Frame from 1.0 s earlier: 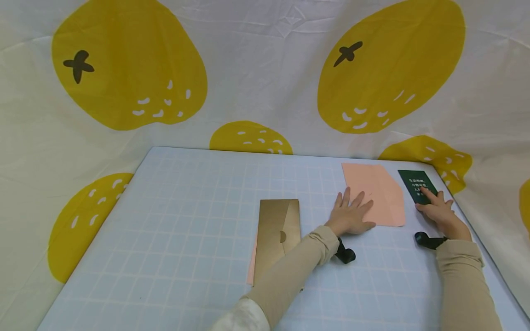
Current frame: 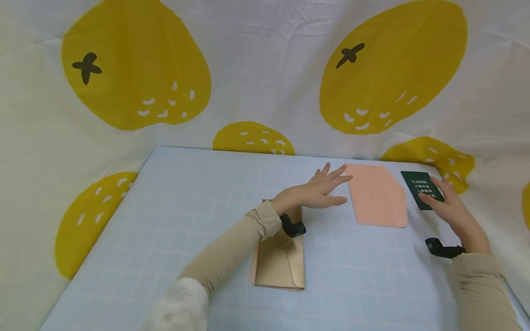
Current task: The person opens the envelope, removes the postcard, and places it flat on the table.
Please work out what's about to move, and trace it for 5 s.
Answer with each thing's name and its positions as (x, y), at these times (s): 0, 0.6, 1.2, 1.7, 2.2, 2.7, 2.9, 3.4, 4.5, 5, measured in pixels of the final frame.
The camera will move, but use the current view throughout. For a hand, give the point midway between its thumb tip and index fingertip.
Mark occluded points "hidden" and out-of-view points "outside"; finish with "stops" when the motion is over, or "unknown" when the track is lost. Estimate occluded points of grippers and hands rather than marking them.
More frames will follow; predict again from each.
left hand: (352, 190) (304, 210) (287, 232) (280, 231) (277, 234) (277, 235) (277, 235) (278, 237) (279, 257) unknown
right hand: (431, 185) (379, 185) (311, 228) (299, 241) (294, 254) (293, 256) (292, 256) (291, 260) (285, 251) (284, 250)

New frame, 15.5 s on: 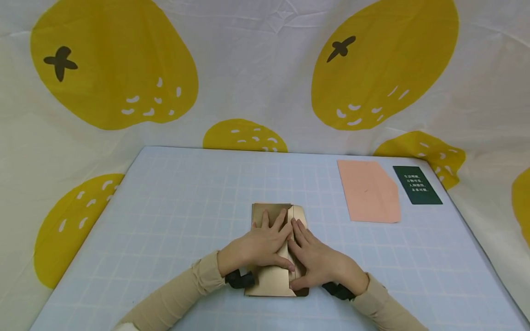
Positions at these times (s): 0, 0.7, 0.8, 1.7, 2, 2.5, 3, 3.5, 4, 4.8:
right hand: (286, 261) (289, 259) (291, 259) (294, 253) (294, 253) (297, 250) (294, 251) (296, 250) (299, 248) (300, 248)

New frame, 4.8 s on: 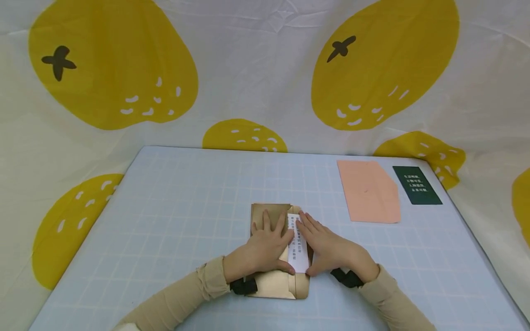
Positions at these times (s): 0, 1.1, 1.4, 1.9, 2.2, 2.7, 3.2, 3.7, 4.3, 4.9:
white postcard with green stripe: (296, 244) (296, 243) (297, 243) (297, 243) (297, 243) (297, 243) (299, 243) (301, 242) (311, 244) (322, 248)
right hand: (300, 248) (303, 214) (305, 214) (305, 216) (303, 225) (302, 233) (307, 234) (312, 234) (324, 236) (334, 239)

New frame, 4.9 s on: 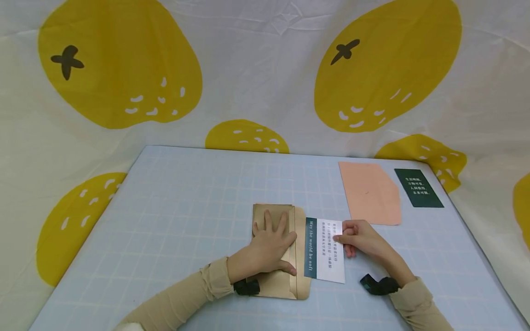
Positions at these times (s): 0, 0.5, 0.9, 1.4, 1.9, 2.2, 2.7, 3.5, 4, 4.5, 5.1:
gold envelope: (273, 249) (273, 249) (273, 250) (272, 252) (272, 255) (274, 258) (278, 263) (315, 284) (338, 288) (369, 284) (381, 279)
white postcard with green stripe: (324, 249) (335, 253) (335, 252) (334, 253) (334, 253) (334, 253) (342, 258) (387, 276) (415, 279) (441, 272) (457, 273)
left hand: (292, 259) (299, 256) (301, 255) (294, 266) (292, 271) unknown
right hand: (336, 240) (347, 242) (341, 238) (320, 263) (316, 260) (315, 256) (323, 264) (367, 282) (402, 282) (426, 272) (444, 273)

